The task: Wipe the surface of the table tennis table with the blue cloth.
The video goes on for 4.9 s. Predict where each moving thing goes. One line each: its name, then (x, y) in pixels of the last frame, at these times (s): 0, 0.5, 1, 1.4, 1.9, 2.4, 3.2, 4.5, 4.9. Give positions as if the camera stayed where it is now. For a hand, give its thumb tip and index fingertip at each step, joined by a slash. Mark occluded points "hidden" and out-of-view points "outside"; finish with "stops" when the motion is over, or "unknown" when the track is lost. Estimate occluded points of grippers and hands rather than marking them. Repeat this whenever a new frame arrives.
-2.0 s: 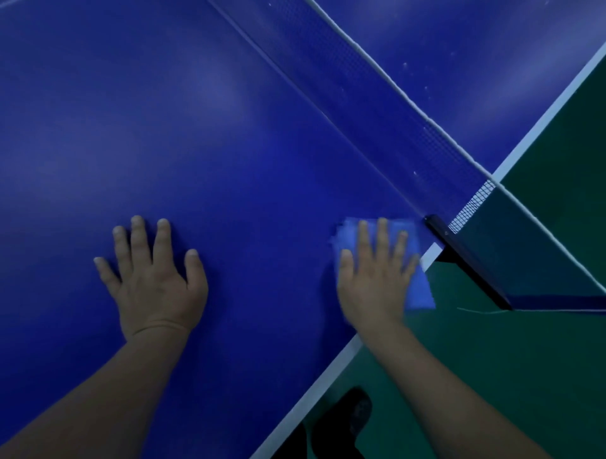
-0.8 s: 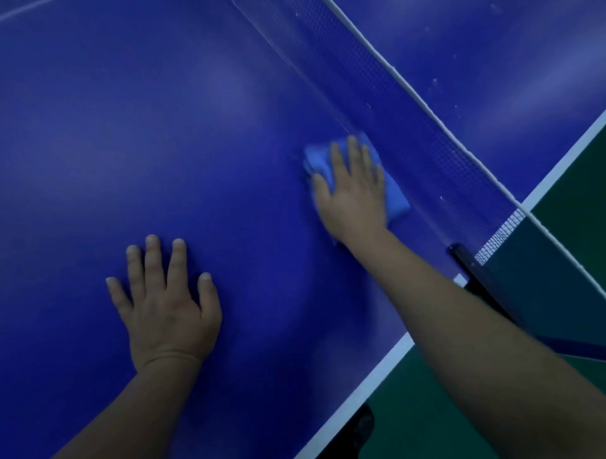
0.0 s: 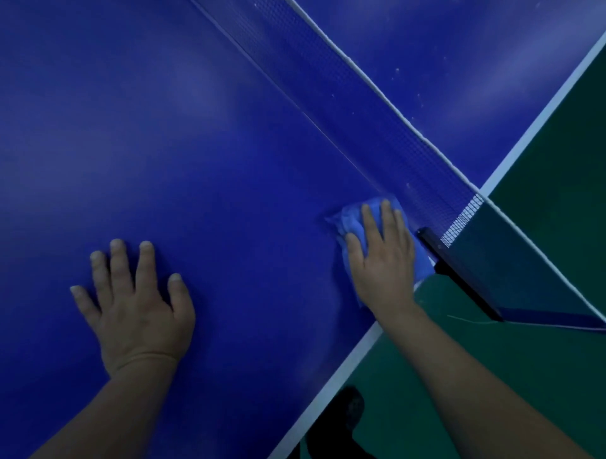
blue cloth: (383, 244) (410, 279) (446, 312) (447, 331) (331, 261) (272, 235) (240, 414) (518, 383) outside
left hand: (172, 277)/(139, 247) (174, 274)/(140, 245) (172, 273)/(138, 245) (172, 274)/(138, 246) (179, 276)/(142, 242) outside/(103, 417) outside/(120, 444) (434, 433)/(407, 394) outside/(590, 366)
right hand: (352, 234)/(368, 210) (387, 268)/(401, 244) (453, 308)/(457, 288) (452, 318)/(447, 325) (298, 261)/(310, 233) (231, 241)/(240, 202) (213, 455)/(200, 408) (527, 380)/(510, 350) outside

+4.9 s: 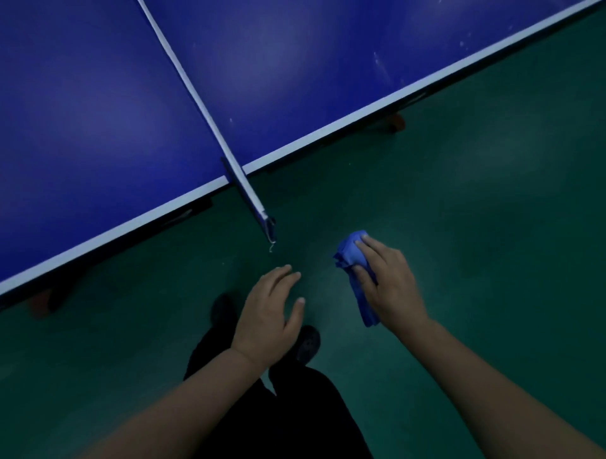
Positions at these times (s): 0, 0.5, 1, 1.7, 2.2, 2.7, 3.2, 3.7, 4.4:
blue cloth: (358, 268) (359, 151) (313, 48) (242, 44) (230, 74) (258, 132) (287, 99) (295, 80) outside
left hand: (300, 299)/(297, 277) (332, 191)/(319, 175) (291, 148)/(272, 145) (280, 171)/(246, 178) (281, 169)/(248, 179) (276, 166)/(247, 179) (274, 143)/(247, 147) (257, 100)/(231, 99) (255, 106)/(232, 103)
right hand: (357, 263)/(359, 242) (357, 145)/(351, 128) (294, 52)/(295, 50) (221, 48)/(215, 27) (210, 87)/(194, 68) (245, 149)/(226, 135) (282, 118)/(261, 115) (291, 98)/(271, 93) outside

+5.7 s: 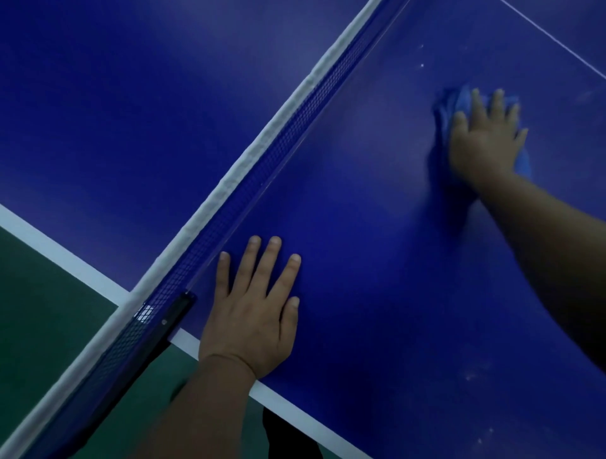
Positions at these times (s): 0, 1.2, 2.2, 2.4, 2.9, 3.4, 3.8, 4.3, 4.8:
blue cloth: (481, 137) (454, 103) (545, 187) (453, 171) (433, 138) (431, 52) (456, 32) (443, 35) (447, 29)
left hand: (290, 295)/(289, 254) (289, 296)/(287, 255) (318, 250)/(310, 211) (369, 181)/(359, 143) (369, 168)/(362, 127) (363, 177)/(360, 145) (362, 178)/(359, 146) stops
right hand: (460, 116)/(478, 97) (418, 92)/(427, 66) (523, 163)/(538, 143) (419, 158)/(430, 126) (397, 148)/(389, 120) (395, 56)/(388, 34) (422, 26)/(419, 3) (406, 27)/(414, 1) (415, 24)/(411, 0)

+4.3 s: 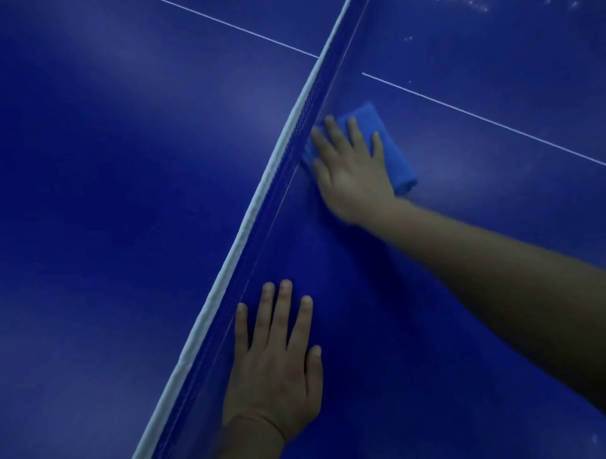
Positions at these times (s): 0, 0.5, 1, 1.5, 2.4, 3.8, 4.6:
blue cloth: (360, 156) (363, 145) (347, 108) (380, 126) (420, 117) (452, 163) (549, 171)
right hand: (318, 159)/(320, 127) (327, 150)/(319, 121) (321, 111)/(325, 90) (353, 106)/(374, 82) (402, 97)/(421, 78) (416, 152)/(434, 126) (517, 149)/(540, 130)

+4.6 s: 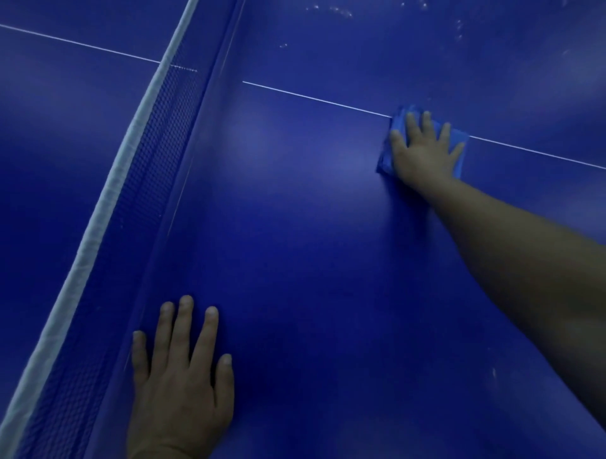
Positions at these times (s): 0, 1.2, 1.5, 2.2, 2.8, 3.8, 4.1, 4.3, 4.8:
blue cloth: (423, 149) (427, 205) (422, 275) (465, 220) (407, 264) outside (373, 347) outside outside
left hand: (223, 355)/(206, 308) (222, 352)/(203, 306) (225, 353)/(204, 306) (223, 352)/(203, 304) (223, 352)/(204, 305) outside outside outside outside
right hand: (392, 133)/(409, 114) (388, 202)/(396, 171) (387, 301)/(370, 261) (427, 211)/(433, 180) (367, 276)/(360, 234) outside (322, 353)/(326, 299) outside outside

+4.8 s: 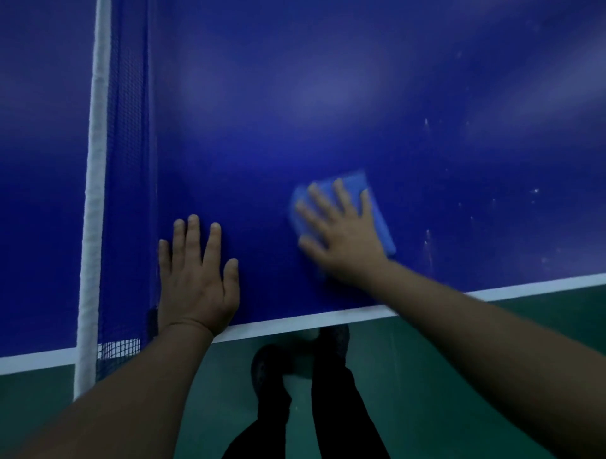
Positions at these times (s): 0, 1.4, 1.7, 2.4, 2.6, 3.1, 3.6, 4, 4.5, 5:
blue cloth: (343, 223) (487, 255) (386, 275) (524, 263) (520, 262) (531, 258) (461, 196) (437, 217) (493, 196) (447, 209)
left hand: (230, 257)/(210, 224) (239, 261)/(228, 227) (243, 263)/(225, 227) (354, 272)/(331, 234) (351, 271)/(329, 236) (351, 270)/(329, 236) (348, 270)/(328, 238) stops
right hand: (304, 233)/(302, 197) (450, 246)/(466, 220) (350, 284)/(350, 246) (488, 259)/(497, 229) (488, 245)/(506, 222) (504, 238)/(525, 221) (431, 194)/(431, 165) (404, 225)/(400, 191) (463, 188)/(477, 163) (411, 218)/(407, 187)

